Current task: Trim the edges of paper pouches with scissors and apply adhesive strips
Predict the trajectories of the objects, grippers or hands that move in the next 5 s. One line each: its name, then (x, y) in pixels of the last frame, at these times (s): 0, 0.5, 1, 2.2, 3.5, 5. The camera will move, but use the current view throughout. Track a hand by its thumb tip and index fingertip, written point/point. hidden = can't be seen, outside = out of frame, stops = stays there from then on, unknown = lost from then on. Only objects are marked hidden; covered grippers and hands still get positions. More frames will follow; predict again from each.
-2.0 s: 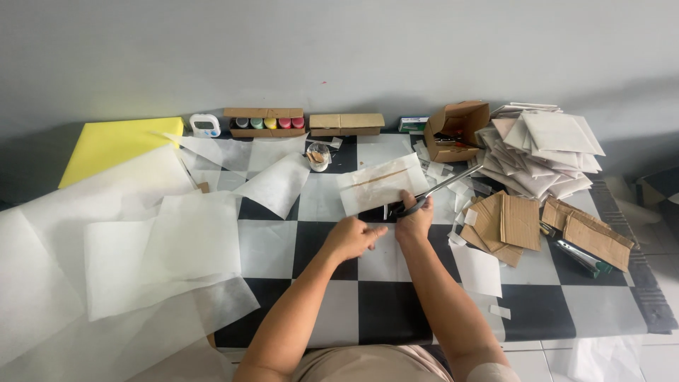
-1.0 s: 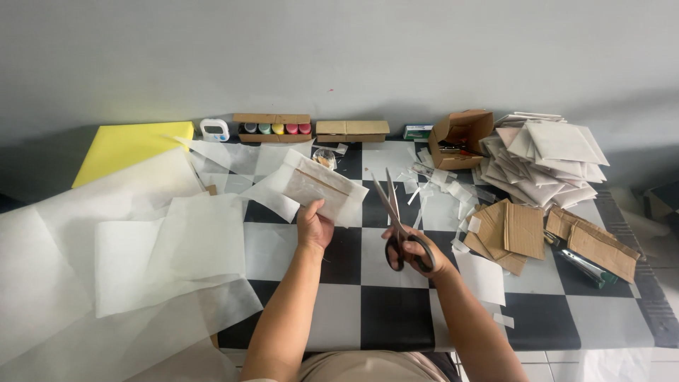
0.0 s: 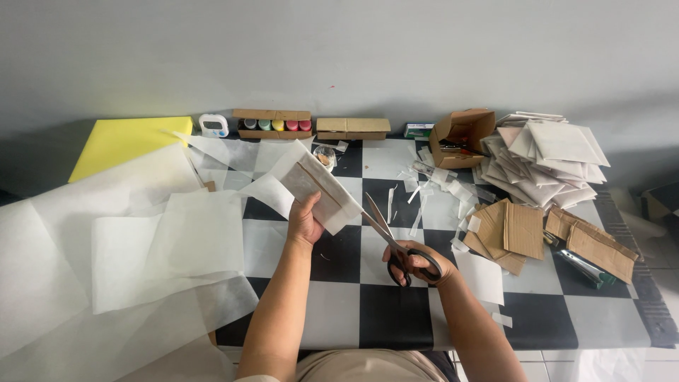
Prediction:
white paper pouch with brown stripe: (317, 188) (315, 188) (314, 185) (315, 184) (316, 182) (301, 177)
left hand: (321, 191)/(314, 179) (318, 192)/(313, 179) (319, 190)/(312, 177) (320, 191)/(314, 176) (321, 192)/(315, 176) (310, 181)/(301, 169)
right hand: (411, 258)/(385, 260) (411, 260)/(384, 261) (406, 262)/(390, 263) (408, 260)/(391, 263) (405, 263)/(391, 263) (394, 256)/(396, 227)

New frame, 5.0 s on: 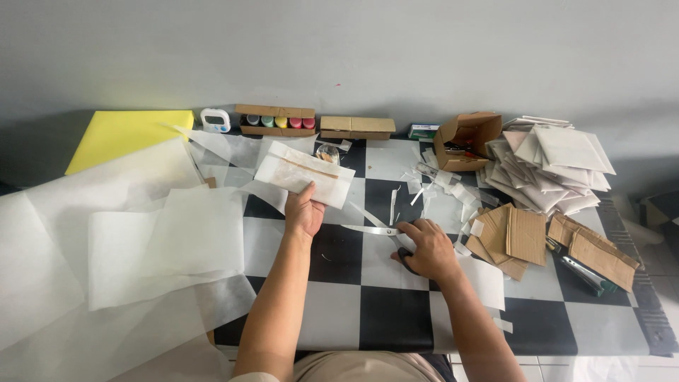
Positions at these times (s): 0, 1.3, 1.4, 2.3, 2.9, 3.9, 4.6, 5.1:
white paper pouch with brown stripe: (304, 175) (310, 186) (323, 187) (307, 197) (304, 195) (316, 191) stops
black-handled scissors: (390, 231) (402, 203) (396, 206) (391, 225) (390, 228) (387, 230) stops
left hand: (313, 179)/(304, 167) (318, 191)/(315, 183) (330, 194)/(329, 183) (325, 205)/(319, 196) (322, 201)/(319, 192) (333, 204)/(328, 192) stops
right hand: (397, 257)/(399, 228) (400, 234)/(405, 203) (385, 232)/(395, 200) (408, 241)/(399, 221) (410, 245)/(398, 223) (405, 240)/(392, 221) stops

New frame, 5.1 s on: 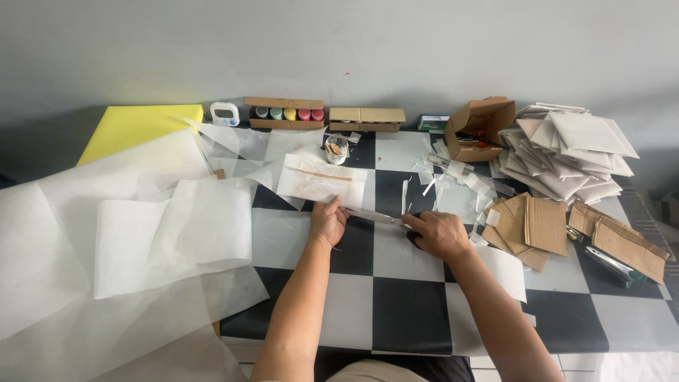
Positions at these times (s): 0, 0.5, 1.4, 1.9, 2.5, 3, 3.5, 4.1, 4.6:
white paper pouch with brown stripe: (323, 181) (323, 181) (317, 183) (315, 185) (320, 182) (312, 155) (313, 154) (312, 156) (316, 151)
black-handled scissors: (395, 221) (396, 221) (393, 226) (410, 223) (400, 188) (388, 192) (388, 191) (386, 192) (395, 188)
left hand: (341, 194)/(334, 184) (341, 194)/(334, 185) (338, 190)/(331, 181) (334, 188)/(328, 180) (335, 186)/(332, 178) (324, 160)/(324, 154) (330, 161)/(330, 154) (328, 160)/(327, 152) (326, 164)/(325, 161)
right hand: (415, 231)/(402, 215) (415, 232)/(405, 217) (415, 237)/(405, 223) (418, 247)/(419, 225) (385, 204)/(399, 188) (381, 219)/(391, 199) (385, 216)/(393, 193) (385, 217)/(391, 193) (398, 211)/(402, 186)

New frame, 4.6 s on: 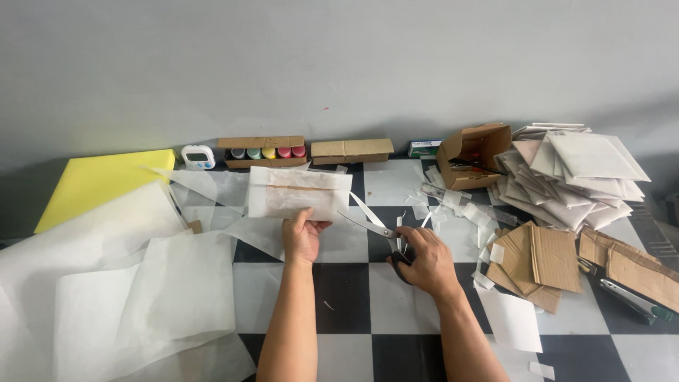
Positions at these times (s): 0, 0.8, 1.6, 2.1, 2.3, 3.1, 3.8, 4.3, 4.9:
white paper pouch with brown stripe: (299, 194) (295, 193) (308, 196) (322, 197) (321, 197) (334, 198) (337, 204) stops
black-handled scissors: (388, 233) (383, 240) (375, 238) (378, 234) (378, 233) (382, 232) (387, 230) (393, 230) (399, 229)
left hand: (311, 207)/(310, 203) (306, 205)/(305, 204) (328, 203)/(326, 192) (344, 207)/(340, 195) (344, 207)/(340, 195) (350, 210)/(348, 198) (358, 216)/(358, 203) (360, 220)/(361, 206) (356, 217)/(356, 204)
right hand: (393, 259)/(396, 231) (391, 266)/(388, 238) (370, 270)/(378, 242) (368, 264)/(377, 238) (369, 263)/(378, 238) (371, 257)/(383, 238) (369, 258)/(388, 235) (376, 252)/(398, 231) (382, 249)/(402, 229)

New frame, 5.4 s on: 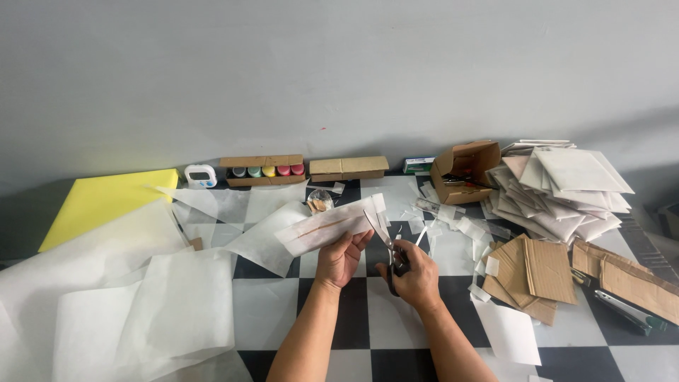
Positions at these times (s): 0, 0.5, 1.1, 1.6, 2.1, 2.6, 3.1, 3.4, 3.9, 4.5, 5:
white paper pouch with brown stripe: (330, 225) (313, 211) (300, 218) (296, 223) (292, 226) (292, 228) (289, 226) (288, 223) (289, 242) (307, 266) (311, 260)
black-handled scissors: (389, 245) (388, 263) (384, 268) (382, 276) (382, 278) (383, 276) (382, 276) (383, 275) (379, 278) (405, 290) (406, 280)
left hand: (353, 232)/(351, 219) (322, 226)/(311, 206) (307, 230)/(301, 209) (302, 238)/(298, 220) (299, 238)/(296, 230) (298, 239)/(295, 233) (299, 240)/(295, 234) (298, 239)/(296, 228) (323, 257)/(317, 240) (332, 263)/(324, 272) (335, 255)/(326, 269)
right hand: (378, 265)/(396, 243) (404, 290)/(385, 278) (405, 292)/(382, 285) (404, 304)/(389, 295) (398, 306)/(388, 294) (402, 302)/(389, 294) (401, 306)/(388, 292) (393, 303)/(387, 288) (389, 307)/(386, 287) (424, 321)/(416, 299) (424, 312)/(421, 291)

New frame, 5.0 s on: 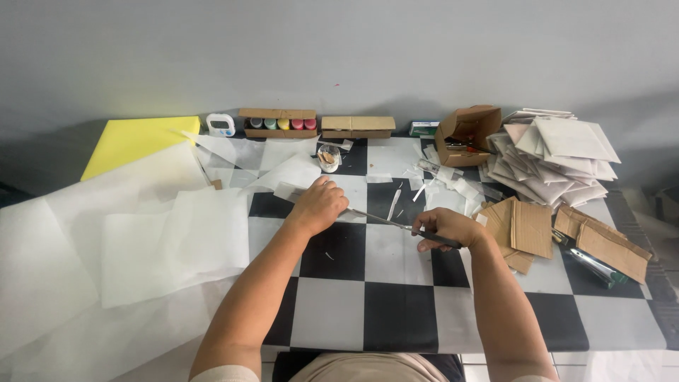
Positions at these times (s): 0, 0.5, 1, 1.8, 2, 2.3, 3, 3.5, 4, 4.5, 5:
white paper pouch with brown stripe: (320, 204) (318, 192) (321, 192) (339, 202) (342, 210) (350, 215) (359, 218) stops
black-handled scissors: (404, 226) (406, 218) (405, 214) (417, 215) (417, 206) (406, 215) stops
left hand: (342, 200)/(333, 212) (345, 191)/(336, 200) (348, 189)/(339, 199) (345, 189)/(341, 194) (345, 188)/(346, 187) (352, 193)/(356, 186) (363, 197)/(368, 187) (366, 200)/(372, 190) stops
right hand: (417, 253)/(416, 237) (419, 242)/(416, 229) (420, 241)/(417, 227) (426, 240)/(420, 220) (419, 235)/(425, 208) (411, 240)/(417, 213) (410, 230)/(416, 210) (410, 230)/(416, 210) (410, 230)/(417, 214) (407, 229)/(417, 215) (403, 231)/(415, 215)

